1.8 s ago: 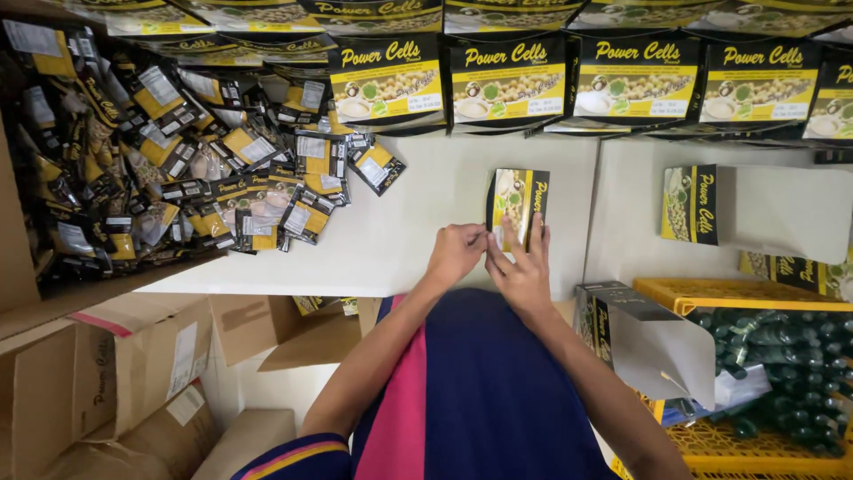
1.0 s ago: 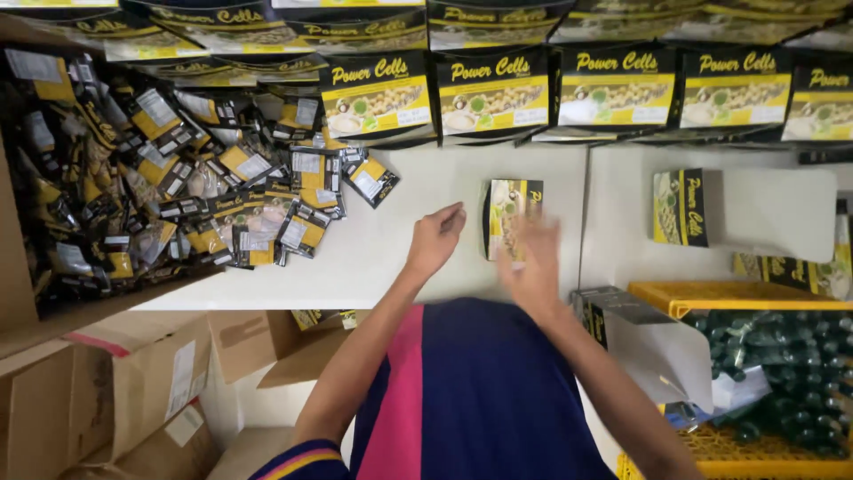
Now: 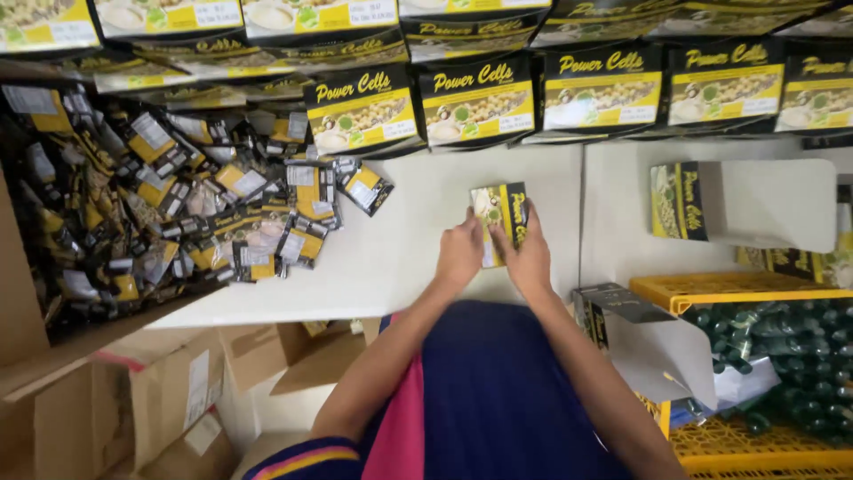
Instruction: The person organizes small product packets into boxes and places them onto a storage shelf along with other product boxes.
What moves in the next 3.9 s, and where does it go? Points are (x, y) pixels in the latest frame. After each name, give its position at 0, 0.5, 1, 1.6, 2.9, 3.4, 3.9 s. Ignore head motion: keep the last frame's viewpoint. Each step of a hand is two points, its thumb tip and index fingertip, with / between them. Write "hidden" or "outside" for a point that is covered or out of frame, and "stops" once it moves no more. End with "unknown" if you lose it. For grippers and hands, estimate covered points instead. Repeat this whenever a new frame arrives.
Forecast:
closed Power Cells box: (500, 221) (494, 224) (511, 222) (551, 258) outside outside outside
left hand: (477, 229)/(472, 219) (469, 221)/(459, 213) (456, 224)/(452, 214) (522, 258)/(512, 241) outside outside outside
right hand: (496, 231)/(531, 201) (502, 228)/(526, 200) (473, 269)/(487, 225) (512, 298)/(612, 262) outside outside outside

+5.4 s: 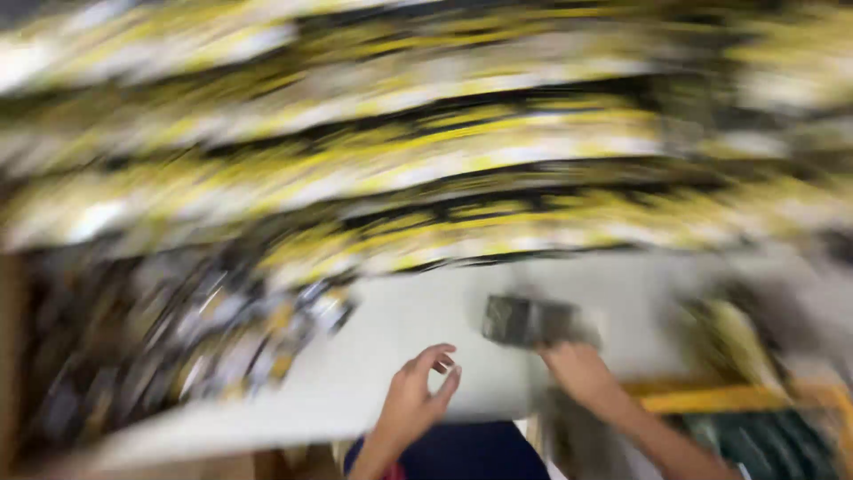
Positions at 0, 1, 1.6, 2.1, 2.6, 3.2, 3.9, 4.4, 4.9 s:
open Power Cells box: (530, 323) (487, 282) stops
heap of small packets: (200, 327) (4, 346) (30, 336) (27, 353) (74, 350) (168, 361) (196, 349) stops
small yellow-black packet: hidden hidden hidden hidden hidden hidden (428, 368) (431, 365) (454, 362)
small yellow-black packet: hidden hidden hidden hidden hidden hidden (480, 375) (493, 370) (502, 378)
left hand: (453, 364)/(446, 340) (226, 351)/(187, 334) (251, 353)/(239, 316) (224, 364)/(189, 340) (282, 382)/(273, 344) (365, 343)/(379, 320) (413, 380)/(411, 374) (443, 369)/(433, 339) (449, 381)/(458, 349)
right hand: (551, 357)/(533, 340) (264, 384)/(269, 334) (289, 342)/(309, 309) (279, 393)/(295, 355) (306, 354)/(332, 323) (386, 386)/(395, 361) (495, 376)/(517, 348) (476, 395)/(495, 352) (509, 386)/(511, 352)

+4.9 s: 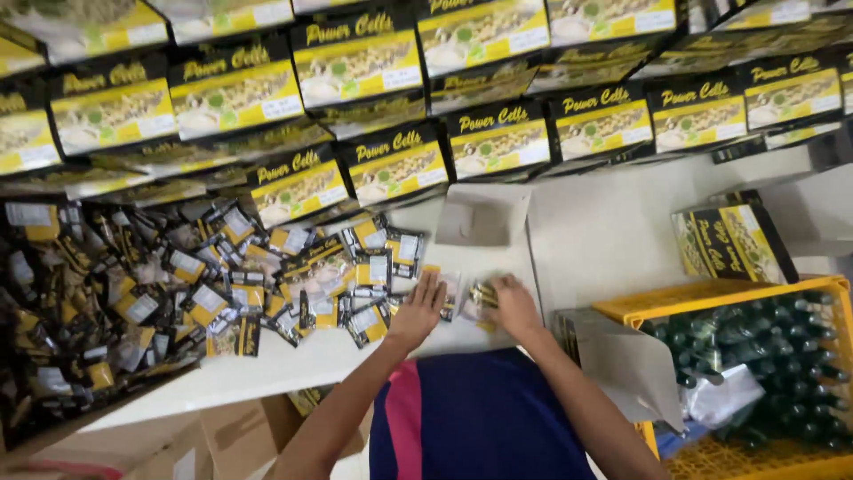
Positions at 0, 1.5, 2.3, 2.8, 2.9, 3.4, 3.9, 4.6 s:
small yellow-black packet: (437, 292) (460, 222) hidden hidden hidden hidden hidden hidden
small yellow-black packet: (481, 304) (491, 216) hidden hidden hidden hidden hidden hidden
small yellow-black packet: (368, 323) (368, 323) (376, 299) (424, 302) (430, 300) (465, 285) (448, 235) (464, 229)
small yellow-black packet: hidden (410, 293) (434, 283) (471, 299) (476, 300) (503, 290) (476, 228) (491, 225)
left hand: (433, 310)/(441, 281) (467, 237)/(464, 236) (383, 322)/(370, 294) (442, 312)/(424, 276) (453, 326)/(441, 286) (465, 305)/(474, 266) (463, 256)/(462, 248) (465, 243)/(462, 233)
right hand: (488, 311)/(490, 281) (490, 226)/(495, 226) (435, 308)/(428, 286) (456, 296)/(473, 263) (452, 313)/(466, 274) (503, 299)/(509, 287) (482, 235)/(466, 219) (481, 232)/(479, 226)

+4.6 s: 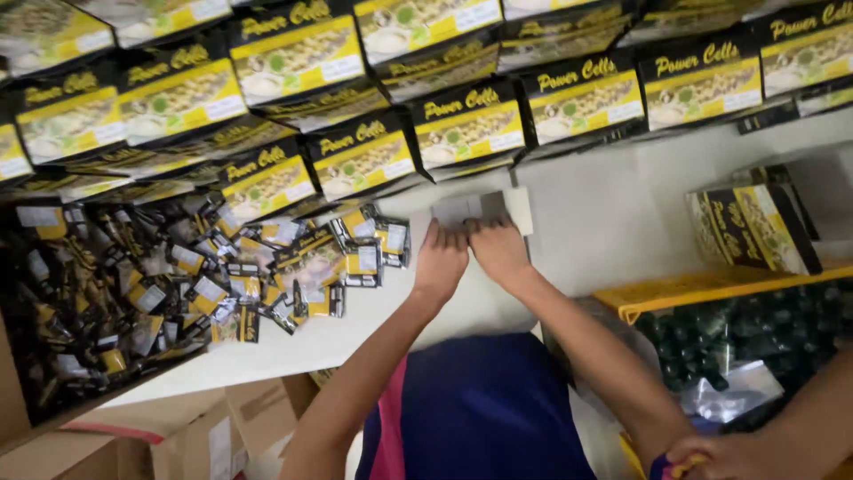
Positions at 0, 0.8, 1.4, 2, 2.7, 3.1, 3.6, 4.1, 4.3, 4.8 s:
open Power Cells box: (472, 217) (472, 217) (472, 217) (472, 217) (472, 217) (472, 217) (537, 219) (485, 241) stops
small yellow-black packet: (361, 263) (360, 275) (378, 301) (417, 305) (469, 351) (496, 226) hidden hidden hidden hidden
small yellow-black packet: (392, 241) (392, 241) (395, 252) (460, 301) (525, 329) (527, 225) hidden hidden hidden hidden
small yellow-black packet: hidden hidden hidden hidden hidden hidden hidden (362, 265) (378, 275) (392, 305)
small yellow-black packet: hidden (361, 242) (361, 242) (361, 242) (361, 242) (361, 242) (361, 242) (385, 242) (427, 282) (446, 316)
left hand: (455, 247)/(453, 235) (393, 284)/(382, 262) (377, 299)/(368, 287) (433, 325)/(408, 292) (458, 367)/(458, 330) (512, 241)/(504, 227) (520, 270)/(513, 259) (394, 303)/(372, 274) (409, 313)/(382, 282) (425, 339)/(403, 298)
right hand: (474, 235)/(473, 227) (417, 347)/(418, 321) (394, 272)/(428, 240) (445, 333)/(458, 299) (542, 337)/(545, 322) (542, 252)/(526, 230) (536, 244)/(536, 240) (400, 281)/(393, 242) (431, 313)/(441, 280) (456, 309)/(460, 284)

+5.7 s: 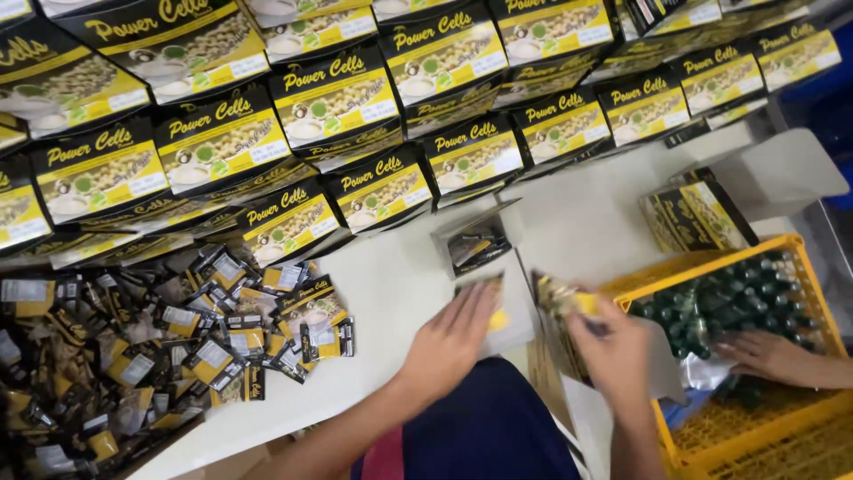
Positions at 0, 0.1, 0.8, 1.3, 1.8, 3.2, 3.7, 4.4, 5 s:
open Power Cells box: (475, 244) (475, 244) (493, 240) (481, 250) (481, 250) (481, 250) (487, 253) (454, 279) (454, 279)
small yellow-black packet: (485, 303) (497, 261) hidden hidden hidden hidden hidden hidden hidden
small yellow-black packet: (565, 299) (572, 278) hidden hidden hidden hidden hidden hidden hidden
small yellow-black packet: hidden hidden hidden (315, 263) (352, 273) (461, 257) hidden hidden hidden
small yellow-black packet: hidden hidden hidden (349, 281) (406, 301) (495, 253) hidden hidden hidden
small yellow-black packet: hidden hidden hidden hidden hidden hidden hidden (309, 300) (378, 322)
small yellow-black packet: hidden hidden hidden hidden hidden (314, 297) (314, 297) (361, 295) (423, 318)
left hand: (473, 333)/(482, 287) (497, 279)/(495, 244) (476, 252)/(471, 232) (365, 279)/(358, 264) (363, 299)/(353, 275) (479, 270)/(470, 253) (477, 270)/(470, 247) (335, 321)/(303, 294) (388, 349)/(386, 312)
right hand: (568, 311)/(574, 288) (575, 291)/(583, 264) (494, 247)/(497, 249) (449, 333)/(454, 331) (411, 321)/(414, 306) (507, 267)/(496, 250) (482, 263)/(484, 254) (365, 327)/(368, 290) (403, 348)/(410, 310)

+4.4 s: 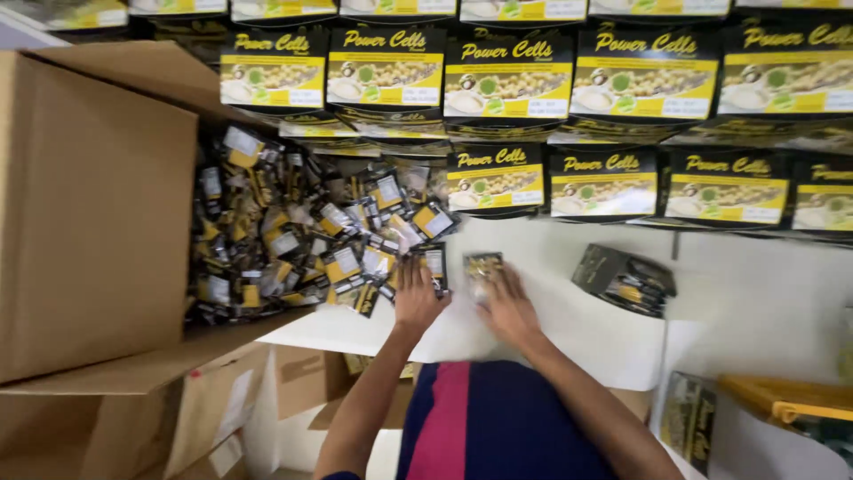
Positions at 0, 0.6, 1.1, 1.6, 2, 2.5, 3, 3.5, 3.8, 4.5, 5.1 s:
open Power Cells box: (624, 280) (624, 280) (624, 280) (624, 280) (626, 289) (626, 284) (612, 280) (609, 280) (603, 284) (595, 292) (595, 292)
small yellow-black packet: (429, 268) (495, 305) (508, 334) (579, 275) (580, 273) hidden hidden hidden hidden hidden hidden
small yellow-black packet: (485, 275) (546, 312) (571, 355) (650, 288) (638, 284) hidden hidden hidden hidden hidden hidden
small yellow-black packet: hidden (392, 281) (392, 281) (392, 281) (392, 281) (392, 281) (392, 281) (392, 281) (392, 281) (388, 300) (462, 311)
small yellow-black packet: hidden (503, 335) (503, 335) (503, 335) (503, 335) (503, 335) (503, 335) (503, 335) (503, 335) (401, 333) (524, 330)
left hand: (449, 294)/(424, 261) (500, 334)/(506, 297) (502, 353)/(506, 327) (595, 292)/(593, 276) (603, 298)/(589, 277) (593, 292)/(592, 282) (593, 289)/(586, 261) (588, 291)/(582, 280) (598, 290)/(587, 266) (398, 313)/(371, 298) (482, 330)/(473, 294)
right hand: (478, 307)/(488, 272) (513, 336)/(528, 301) (568, 364)/(571, 352) (660, 305)/(650, 282) (644, 297)/(629, 275) (643, 290)/(630, 275) (634, 288)/(617, 265) (630, 287)/(619, 272) (616, 280)/(611, 273) (420, 356)/(419, 322) (492, 346)/(504, 310)

